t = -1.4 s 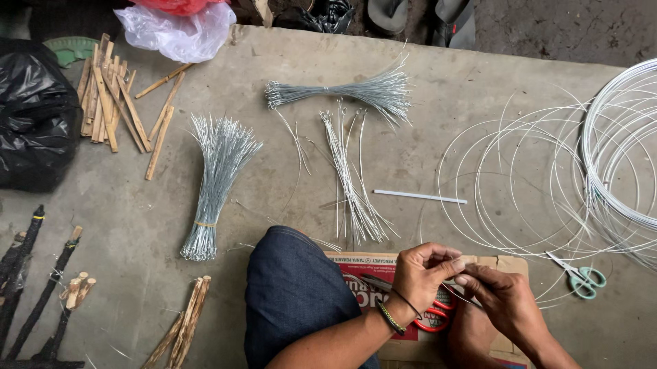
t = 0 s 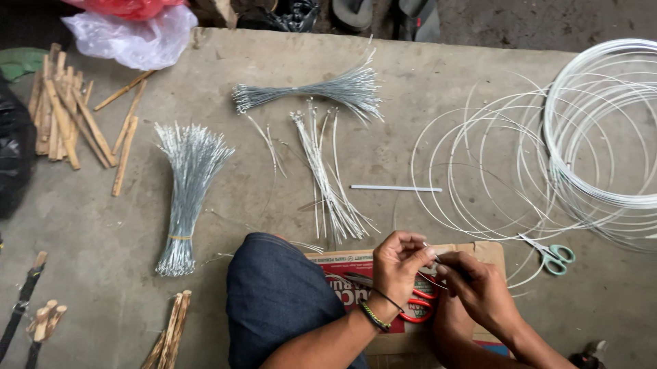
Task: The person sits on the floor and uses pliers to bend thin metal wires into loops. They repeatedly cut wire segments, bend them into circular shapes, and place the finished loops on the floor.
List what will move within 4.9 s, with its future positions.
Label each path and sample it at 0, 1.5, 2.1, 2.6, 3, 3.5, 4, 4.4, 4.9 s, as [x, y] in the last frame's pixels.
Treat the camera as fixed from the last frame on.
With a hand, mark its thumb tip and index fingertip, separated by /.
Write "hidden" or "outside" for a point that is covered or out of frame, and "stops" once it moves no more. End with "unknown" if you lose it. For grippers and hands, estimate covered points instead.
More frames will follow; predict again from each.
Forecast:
long thin wire strand: [435, 269] [495, 287] [517, 278] outside [453, 231] [477, 237] [428, 278] [523, 249] [495, 235]
small bunch of loop-ended wires: [303, 246] [303, 246] [303, 246] [303, 246] [303, 246] [303, 246] [303, 246] [303, 246] [227, 220]
left hand: [431, 250]/[424, 241] [379, 215]/[375, 213] [446, 220]/[441, 214] [573, 272]/[575, 216] [360, 195]/[360, 183] [426, 205]/[423, 190] [334, 214]/[333, 213] [255, 197]/[252, 194] [254, 217]/[225, 200]
right hand: [442, 272]/[437, 264] [646, 250]/[651, 248] outside/[654, 304] [452, 276]/[455, 272] [445, 265]/[446, 266] [446, 285]/[454, 267] [579, 290]/[572, 260] [567, 285]/[547, 255] [514, 259]/[499, 235]

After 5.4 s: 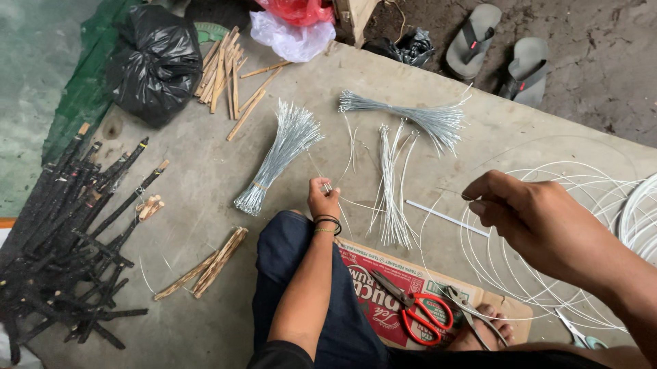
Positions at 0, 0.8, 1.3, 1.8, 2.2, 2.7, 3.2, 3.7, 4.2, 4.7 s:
long thin wire strand: [464, 196] [401, 201] [405, 217] [414, 224] [412, 228] [411, 225] [434, 204] [426, 214] [443, 190] [414, 212]
small bunch of loop-ended wires: [328, 191] [275, 219] [290, 226] [306, 202] [293, 190] [299, 183] [401, 209] [418, 225] [394, 231] [394, 225]
left hand: [338, 190]/[326, 181] [264, 196]/[267, 207] [301, 210]/[296, 224] [314, 208]/[304, 216] [296, 178]/[293, 177] [304, 176]/[305, 164] [394, 229]/[403, 228] [427, 248]/[437, 250] [398, 195]/[417, 197] [357, 168]/[382, 172]
right hand: [471, 209]/[474, 199] [413, 214]/[408, 199] [414, 233]/[413, 218] [430, 239]/[422, 223] [429, 244]/[423, 230] [428, 246]/[420, 230] [446, 209]/[446, 203] [445, 230]/[426, 200] [456, 204]/[452, 195] [403, 243]/[415, 221]

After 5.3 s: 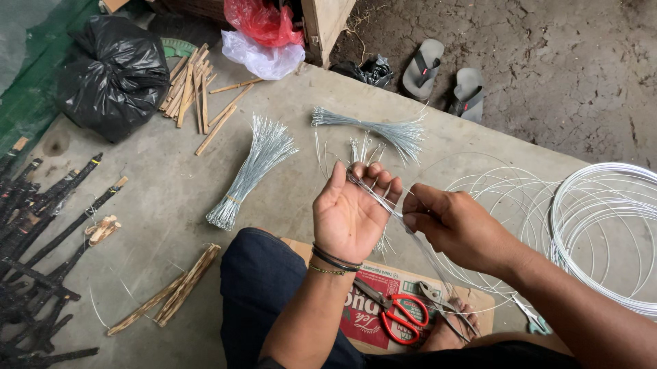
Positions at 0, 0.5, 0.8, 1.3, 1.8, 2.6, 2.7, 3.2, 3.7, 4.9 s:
long thin wire strand: [413, 197] [414, 191] [420, 181] [414, 187] [408, 205] [495, 152] [531, 139] [554, 169] outside [559, 180]
small bunch of loop-ended wires: [386, 205] [384, 202] [378, 202] [373, 199] [381, 198] [389, 189] [437, 232] [501, 306] [482, 328] [270, 173]
left hand: [335, 162]/[354, 176] [348, 169]/[361, 172] [344, 168]/[355, 172] [341, 162]/[354, 167] [349, 161]/[361, 167] [408, 184]/[399, 183] [454, 246]/[440, 238] [504, 308]/[503, 307] [491, 330]/[502, 321] [277, 177]/[274, 168]
right hand: [409, 220]/[410, 218] [406, 216]/[410, 221] [409, 210]/[407, 215] [404, 215]/[406, 219] [398, 228]/[400, 228] [488, 170]/[489, 165] [530, 145]/[529, 143] [546, 176]/[550, 168] outside/[650, 146] [569, 190]/[560, 179]

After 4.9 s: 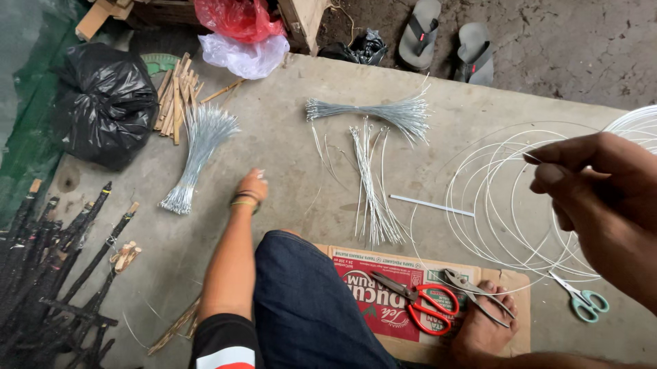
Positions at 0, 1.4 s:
long thin wire strand: [536, 160] [415, 191]
small bunch of loop-ended wires: [257, 176] [252, 208]
left hand: [265, 179]/[260, 170] [344, 165]/[342, 148]
right hand: [547, 171]/[538, 158] [434, 209]/[422, 192]

